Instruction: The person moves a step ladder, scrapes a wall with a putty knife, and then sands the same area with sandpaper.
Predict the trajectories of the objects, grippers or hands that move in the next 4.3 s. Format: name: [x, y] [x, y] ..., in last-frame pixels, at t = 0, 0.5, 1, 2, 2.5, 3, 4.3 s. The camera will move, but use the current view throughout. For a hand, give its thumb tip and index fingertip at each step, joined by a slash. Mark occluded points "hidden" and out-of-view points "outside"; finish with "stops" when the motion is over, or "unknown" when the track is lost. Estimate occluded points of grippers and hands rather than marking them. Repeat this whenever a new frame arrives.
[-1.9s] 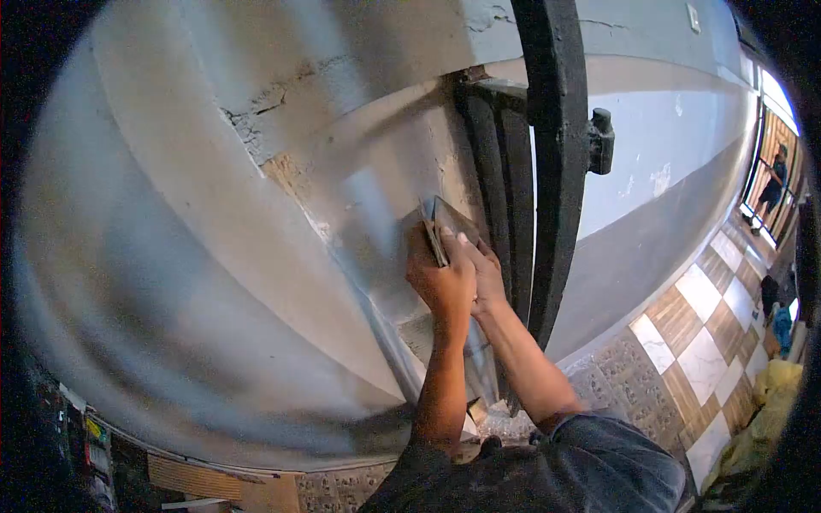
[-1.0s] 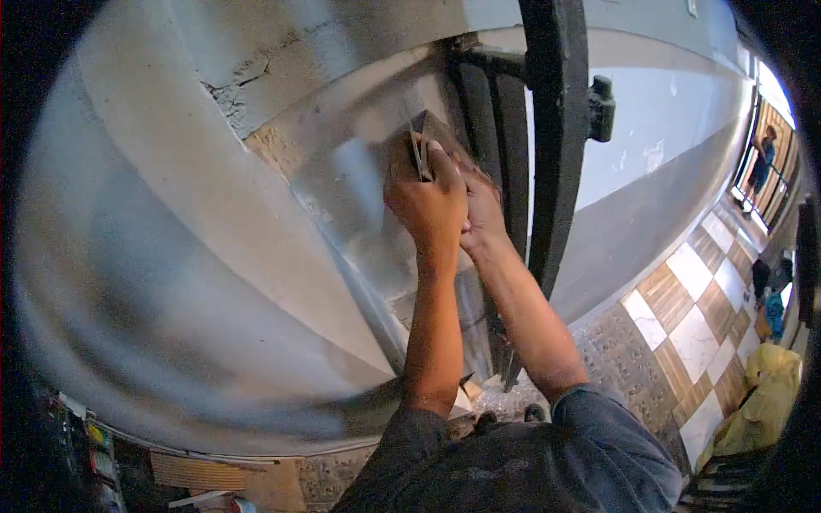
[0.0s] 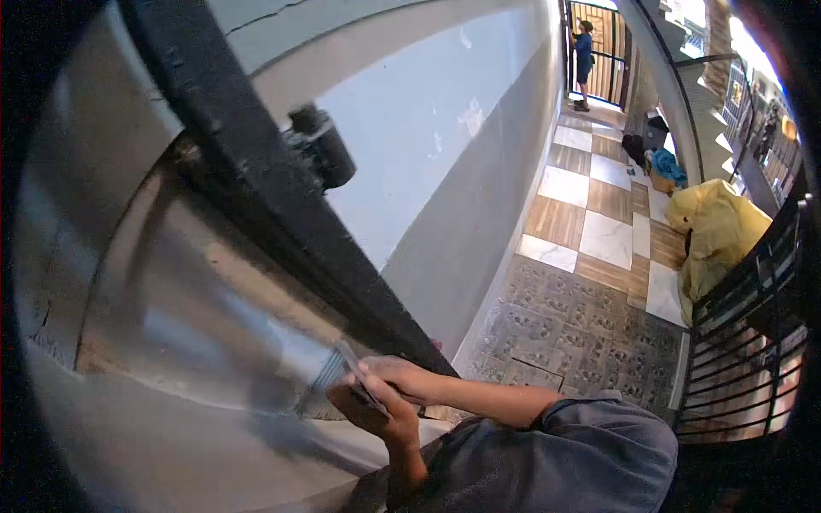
dark rectangular steel scraper: [355, 364] [369, 372] [362, 376] [356, 389] [361, 392] [400, 398] [559, 322]
plaster-stained putty knife: [368, 398] [388, 438] [388, 438] [341, 445] [328, 458] [319, 429] [358, 349]
left hand: [365, 376]/[350, 372] [377, 387]/[355, 392] [380, 397]/[356, 390] [345, 422]/[327, 410] [322, 438]/[298, 428] [331, 415]/[317, 402] [364, 350]/[365, 348]
right hand: [361, 364]/[352, 377] [385, 369]/[373, 378] [386, 370]/[362, 377] [378, 376]/[377, 395] [376, 404]/[380, 416] [423, 404]/[414, 399] [541, 338]/[521, 319]

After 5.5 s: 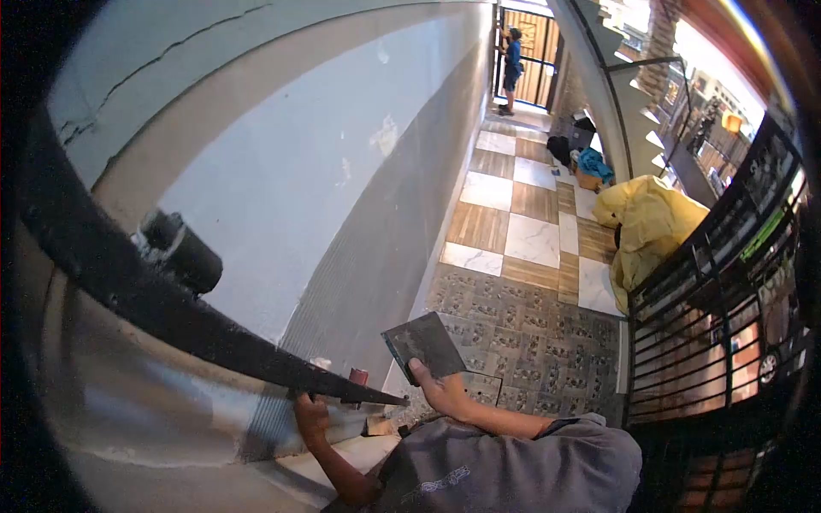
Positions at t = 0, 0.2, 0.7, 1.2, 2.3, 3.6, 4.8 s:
dark rectangular steel scraper: [423, 348] [413, 349] [417, 353] [410, 356] [412, 349] [455, 326] [206, 374]
plaster-stained putty knife: [318, 373] [330, 373] [336, 374] [343, 374] [336, 373] [320, 402] hidden
left hand: [316, 392]/[311, 385] [324, 395]/[316, 393] [329, 394]/[324, 389] [338, 390]/[328, 384] [334, 388]/[321, 384] [296, 394]/[292, 392] [200, 378]/[198, 374]
right hand: [413, 364]/[413, 351] [407, 364]/[407, 353] [412, 367]/[412, 356] [405, 371]/[403, 357] [407, 361]/[406, 350] [438, 343]/[430, 357] [220, 377]/[215, 372]

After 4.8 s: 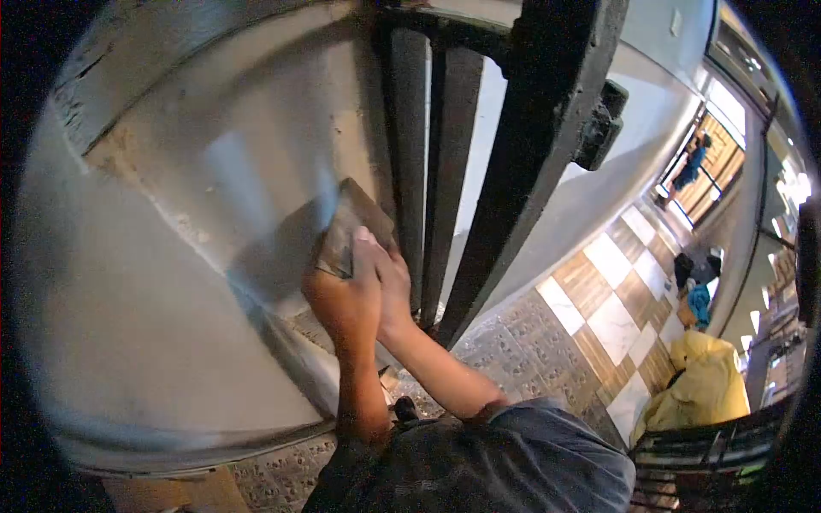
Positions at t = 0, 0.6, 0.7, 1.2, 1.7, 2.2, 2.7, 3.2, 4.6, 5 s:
dark rectangular steel scraper: [355, 231] [351, 196] [352, 195] [342, 185] [345, 169] [355, 177] [354, 167] [352, 170] [337, 134] [334, 126]
left hand: [360, 229]/[350, 225] [350, 196]/[337, 190] [353, 189]/[340, 185] [353, 191]/[349, 189] [350, 176]/[337, 172] [367, 169]/[336, 178] [371, 174]/[346, 186] [366, 170]/[351, 176] [357, 137]/[336, 141] [360, 124]/[319, 129]
right hand: [367, 244]/[357, 235] [341, 220]/[342, 207] [345, 214]/[339, 208] [351, 204]/[335, 193] [346, 196]/[339, 177] [360, 179]/[340, 183] [360, 178]/[348, 166] [357, 182]/[346, 173] [360, 153]/[339, 150] [358, 142]/[325, 145]

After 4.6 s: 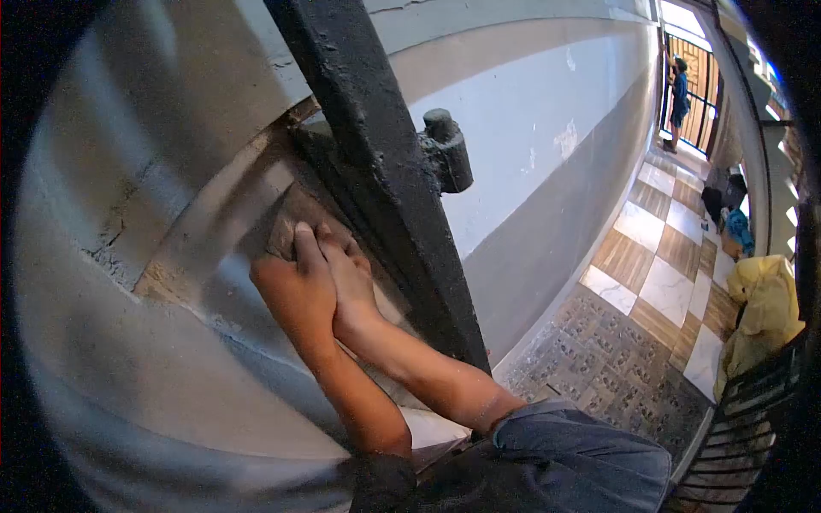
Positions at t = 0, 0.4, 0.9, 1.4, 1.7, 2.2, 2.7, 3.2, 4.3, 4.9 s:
dark rectangular steel scraper: [305, 226] [300, 221] [338, 299] [343, 300] [342, 299] [342, 300] [345, 303] [369, 310] [349, 270] [347, 265]
left hand: [313, 228]/[305, 232] [309, 218]/[289, 228] [336, 295]/[333, 288] [345, 296]/[337, 291] [341, 297]/[333, 292] [344, 295]/[333, 285] [341, 301]/[329, 288] [374, 311]/[367, 291] [346, 276]/[328, 257] [352, 271]/[334, 257]
right hand: [329, 233]/[318, 234] [323, 227]/[304, 234] [352, 289]/[332, 296] [358, 293]/[340, 301] [355, 293]/[336, 301] [359, 290]/[342, 298] [358, 295]/[349, 303] [373, 305]/[360, 301] [368, 269]/[352, 263] [369, 269]/[352, 264]

